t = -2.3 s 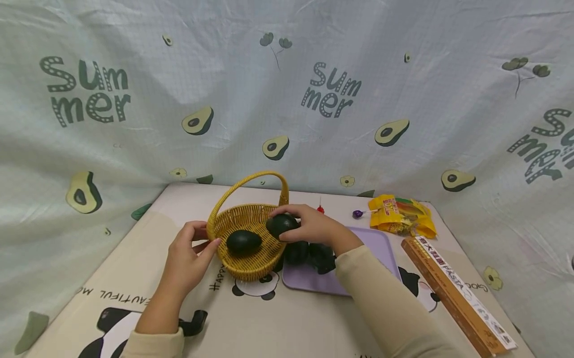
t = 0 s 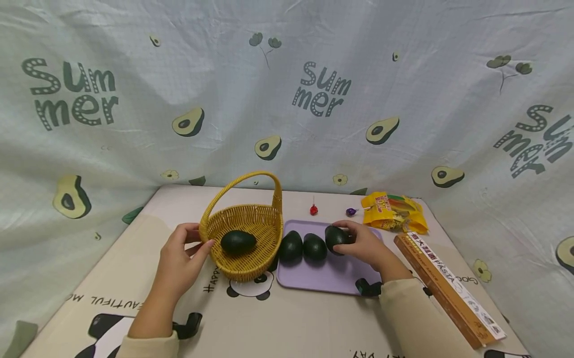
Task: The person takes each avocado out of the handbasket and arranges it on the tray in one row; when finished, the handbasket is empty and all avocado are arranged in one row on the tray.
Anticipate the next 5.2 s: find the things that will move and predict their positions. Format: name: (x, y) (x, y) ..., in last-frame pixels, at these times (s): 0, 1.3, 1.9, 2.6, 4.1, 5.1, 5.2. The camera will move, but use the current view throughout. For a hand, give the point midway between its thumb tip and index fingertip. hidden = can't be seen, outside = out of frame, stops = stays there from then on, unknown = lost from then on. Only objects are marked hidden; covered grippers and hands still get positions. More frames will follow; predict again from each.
right hand: (329, 236) (333, 241) (332, 233) (317, 224) (263, 217) (238, 229) (235, 230)

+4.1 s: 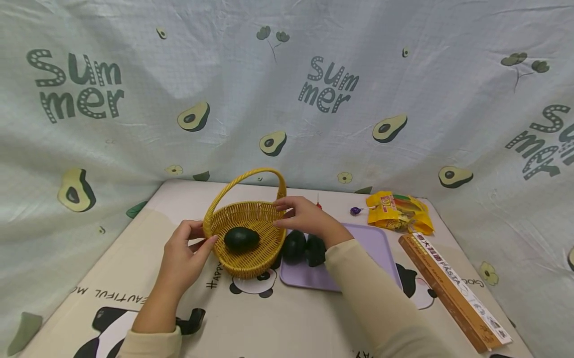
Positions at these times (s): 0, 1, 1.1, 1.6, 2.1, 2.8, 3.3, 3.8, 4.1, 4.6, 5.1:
dark green avocado: (241, 239) (241, 239) (241, 239) (241, 239) (241, 238) (241, 238) (244, 234) (251, 224) (257, 219) (268, 216) (282, 218)
right hand: (267, 215) (241, 226) (239, 227) (228, 231) (229, 234) (231, 236) (233, 233) (242, 224) (246, 222) (257, 215) (271, 209)

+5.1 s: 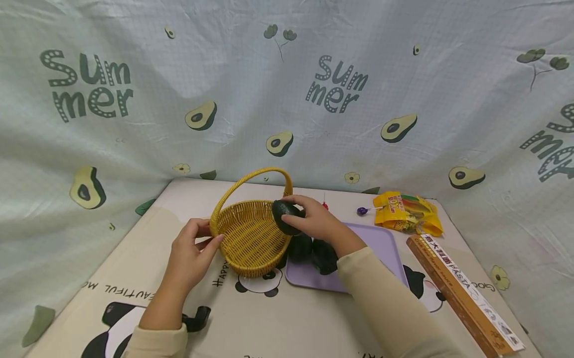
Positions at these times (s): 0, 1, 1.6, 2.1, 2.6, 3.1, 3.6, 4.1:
dark green avocado: (288, 218) (315, 222) (333, 222) (352, 224) (363, 231) (373, 239) (375, 245) hidden
right hand: (277, 209) (300, 219) (320, 221) (340, 223) (353, 229) (363, 237) (365, 241) unknown

